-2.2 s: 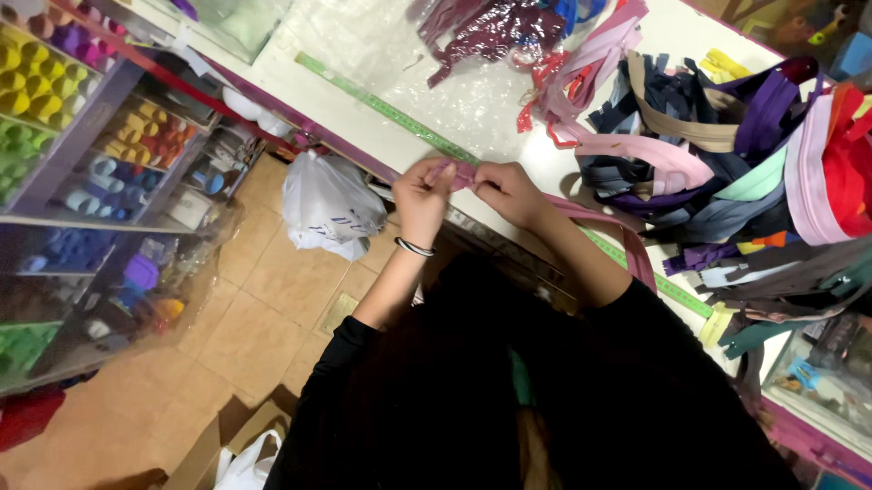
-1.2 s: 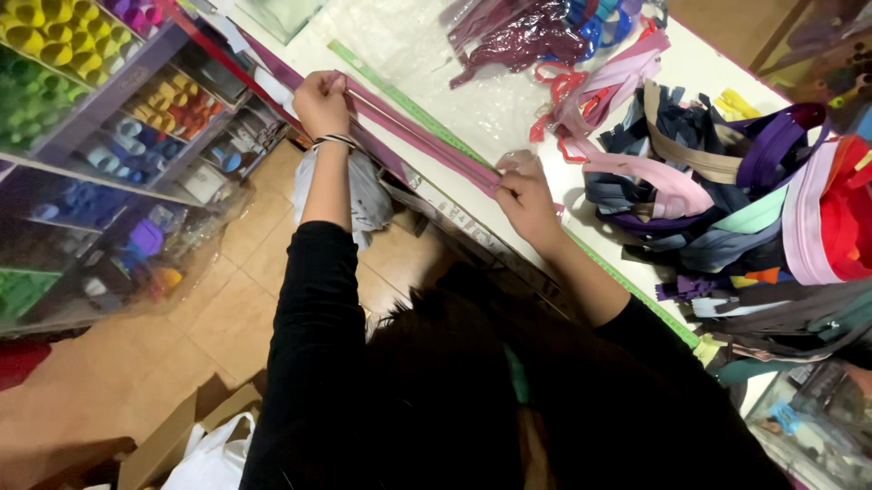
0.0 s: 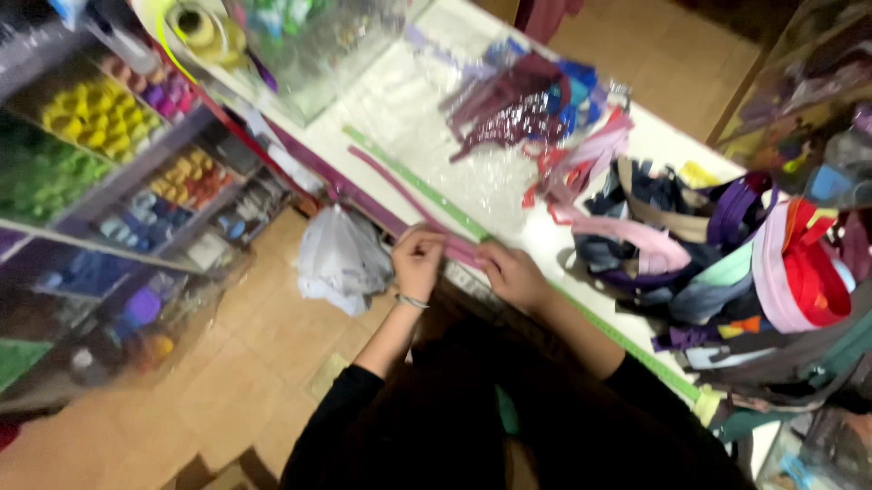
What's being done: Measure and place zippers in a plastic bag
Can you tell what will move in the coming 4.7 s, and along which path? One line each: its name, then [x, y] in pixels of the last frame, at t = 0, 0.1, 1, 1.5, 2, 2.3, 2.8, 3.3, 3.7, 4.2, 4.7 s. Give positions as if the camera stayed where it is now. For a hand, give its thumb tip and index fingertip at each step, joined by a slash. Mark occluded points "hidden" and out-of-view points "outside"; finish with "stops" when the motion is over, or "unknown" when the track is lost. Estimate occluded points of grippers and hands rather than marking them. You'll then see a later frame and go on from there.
mauve zipper: [433, 229] [431, 234] [414, 211] [419, 208] [420, 201] [427, 200] [424, 203] [434, 233] [441, 214] [493, 163] [515, 96]
left hand: [440, 238]/[443, 235] [396, 222]/[400, 217] [346, 162]/[344, 161] [343, 144]/[343, 140] [339, 149]/[344, 143] [337, 143]/[343, 136] [394, 212]/[379, 173] [420, 250]/[416, 249] [446, 247]/[444, 247] [492, 161]/[487, 161] [520, 103]/[507, 111]
right hand: [475, 259]/[473, 252] [483, 259]/[480, 253] [489, 271]/[488, 270] [499, 285]/[494, 282] [505, 282]/[505, 280] [508, 276]/[508, 274] [477, 278]/[483, 261] [439, 276]/[444, 269] [447, 257]/[443, 255] [496, 246]/[505, 235] [518, 242]/[514, 229]

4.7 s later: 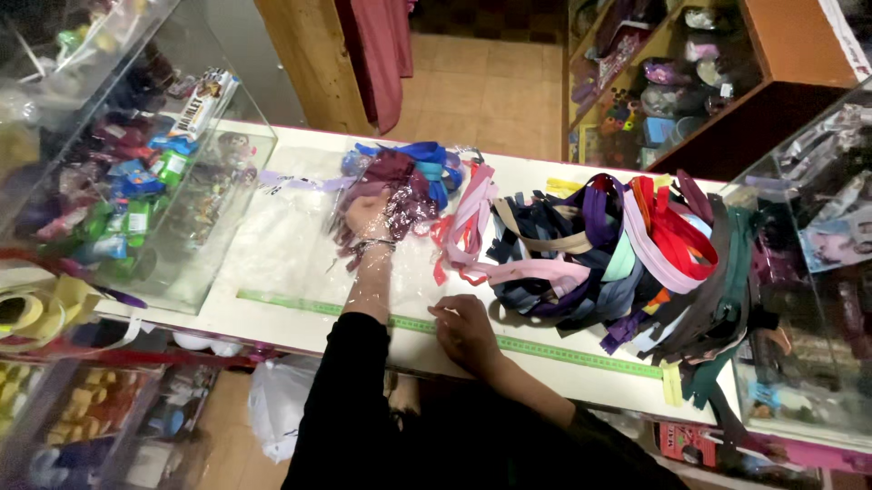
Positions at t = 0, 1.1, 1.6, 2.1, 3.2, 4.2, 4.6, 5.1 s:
mauve zipper: [379, 188] [373, 209] [373, 209] hidden hidden hidden hidden hidden
pale lilac zipper: [470, 207] [474, 263] [444, 333] [433, 331] [472, 341] [373, 324] [375, 330] [376, 331]
left hand: [387, 190]/[380, 200] [465, 335]/[444, 295] [426, 379]/[422, 363] [331, 400]/[333, 393] [372, 349]/[372, 344] [276, 309]/[271, 311] [277, 322]/[251, 324] [450, 355]/[436, 339]
right hand: [440, 320]/[431, 311] [477, 288]/[480, 281] [452, 341]/[445, 320] [468, 316]/[466, 286] [389, 356]/[391, 367] [470, 346]/[478, 351] [461, 338]/[470, 345] [453, 353]/[447, 342]

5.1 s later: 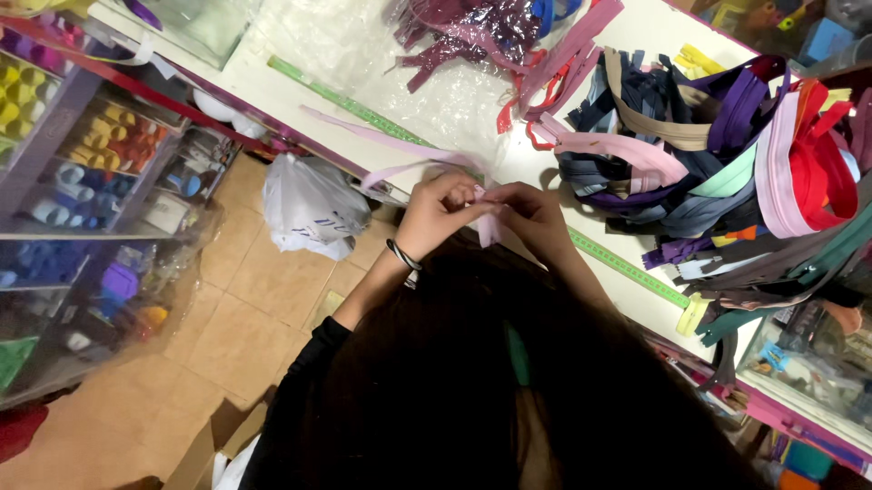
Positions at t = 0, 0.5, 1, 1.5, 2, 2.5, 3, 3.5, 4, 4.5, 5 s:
pale lilac zipper: [416, 152] [398, 129] [460, 189] [398, 175] [395, 158] [379, 137] [383, 137] [388, 140] [416, 122] [429, 169] [425, 131]
left hand: [488, 206]/[480, 184] [408, 156]/[407, 167] [439, 173]/[436, 175] [268, 126]/[264, 135] [284, 103]/[283, 101] [267, 82]/[273, 80] [272, 80]/[275, 77] [258, 93]/[273, 84] [339, 169]/[324, 153] [422, 229]/[424, 222] [412, 147]/[403, 138]
right hand: [490, 206]/[488, 193] [500, 213]/[490, 213] [463, 196]/[472, 226] [507, 224]/[522, 242] [506, 211]/[519, 200] [483, 217]/[484, 213] [491, 216]/[490, 214] [492, 226]/[494, 224] [452, 223]/[457, 219] [415, 220]/[421, 212] [457, 168]/[461, 152]

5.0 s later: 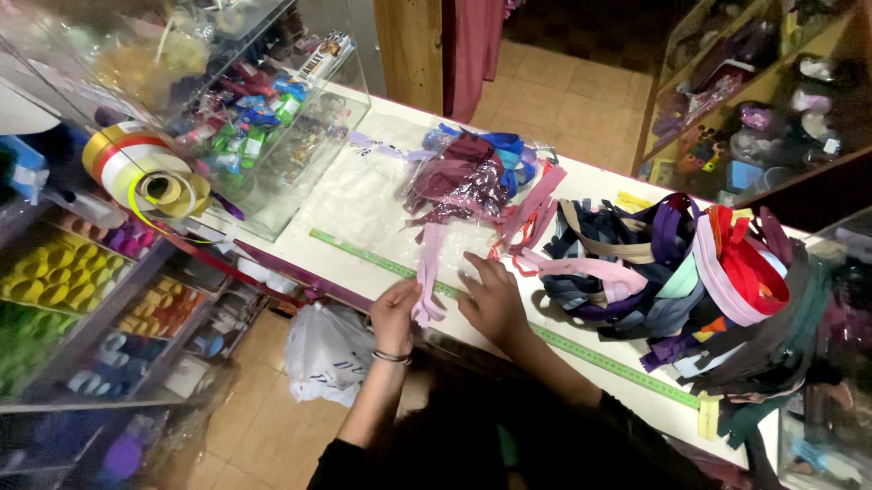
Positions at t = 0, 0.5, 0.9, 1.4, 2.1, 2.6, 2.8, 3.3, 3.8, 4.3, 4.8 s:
pale lilac zipper: [431, 269] [454, 165] [456, 159] [459, 173] stops
mauve zipper: [533, 207] [533, 207] [533, 207] [538, 207] [533, 243] [490, 290] [456, 315] [515, 338] [520, 335] [526, 336] [404, 289]
left hand: [421, 282]/[414, 276] [465, 193]/[453, 185] [463, 177]/[458, 175] [450, 300]/[450, 287] [522, 311]/[509, 269] [423, 288]/[428, 283] [398, 297]/[397, 302] [439, 327]/[435, 331] [440, 328]/[429, 299] [418, 298]/[421, 294] [334, 258]/[338, 259]
right hand: [459, 294]/[461, 280] [467, 300]/[464, 275] [474, 307]/[468, 283] [513, 270]/[512, 265] [516, 267]/[516, 255] [477, 305]/[473, 290] [465, 317]/[467, 309] [416, 315]/[432, 314] [437, 312]/[440, 308] [430, 316]/[436, 328] [474, 329]/[485, 336]

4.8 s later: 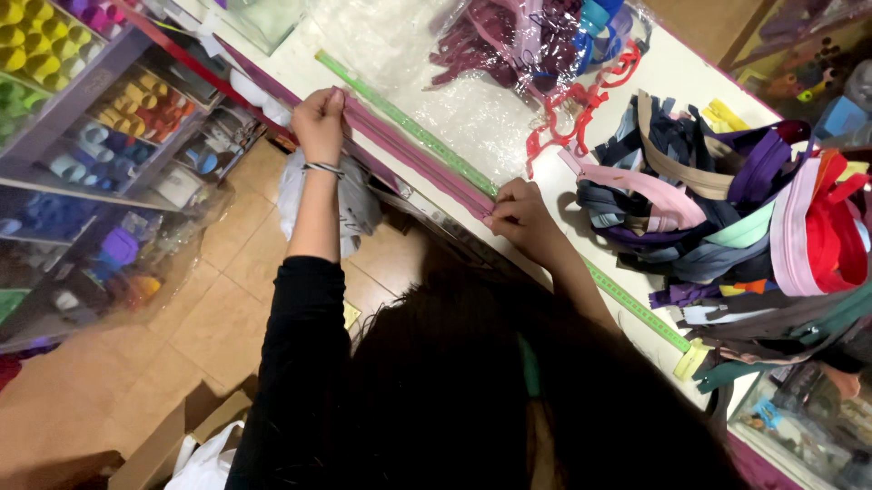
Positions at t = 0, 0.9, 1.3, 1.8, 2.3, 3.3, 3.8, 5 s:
mauve zipper: [416, 154] [418, 138] [417, 129] [420, 161] [423, 164] [420, 141] [411, 132] [425, 173]
left hand: [337, 91]/[343, 94] [459, 183]/[463, 171] [446, 169]/[442, 162] [344, 119]/[341, 121] [334, 91]/[333, 101] [320, 73]/[325, 71] [322, 87]/[323, 61] [430, 185]/[428, 198]
right hand: [486, 221]/[495, 231] [469, 183]/[479, 193] [451, 186]/[448, 171] [486, 205]/[491, 200] [511, 228]/[510, 215] [523, 234]/[521, 230] [493, 227]/[500, 216] [445, 221]/[433, 208]

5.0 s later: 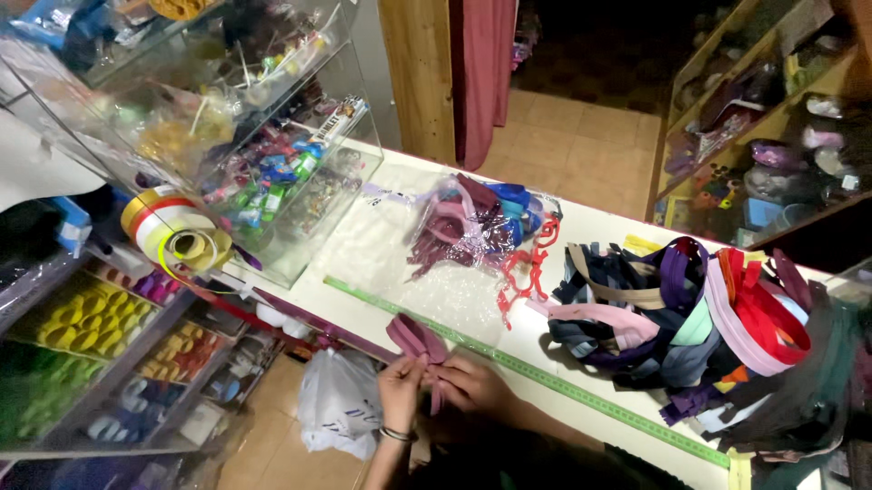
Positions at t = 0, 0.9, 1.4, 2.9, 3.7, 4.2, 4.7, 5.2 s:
mauve zipper: [417, 346] [443, 209] [442, 248] stops
light pink zipper: [604, 314] [604, 314] [589, 312] [468, 343] [477, 359] [456, 347] [412, 344] [442, 344]
left hand: [426, 355]/[426, 367] [463, 216]/[450, 224] [437, 302]/[441, 293] [363, 310]/[388, 298] [382, 323]/[343, 311] [440, 349]/[444, 347] [334, 330]/[331, 342] [383, 327]/[367, 324]
right hand: [442, 382]/[430, 373] [489, 362]/[483, 361] [578, 317]/[579, 305] [468, 359]/[455, 352] [546, 319]/[547, 322] [470, 323]/[444, 333] [485, 369]/[494, 375] [494, 349]/[492, 344]

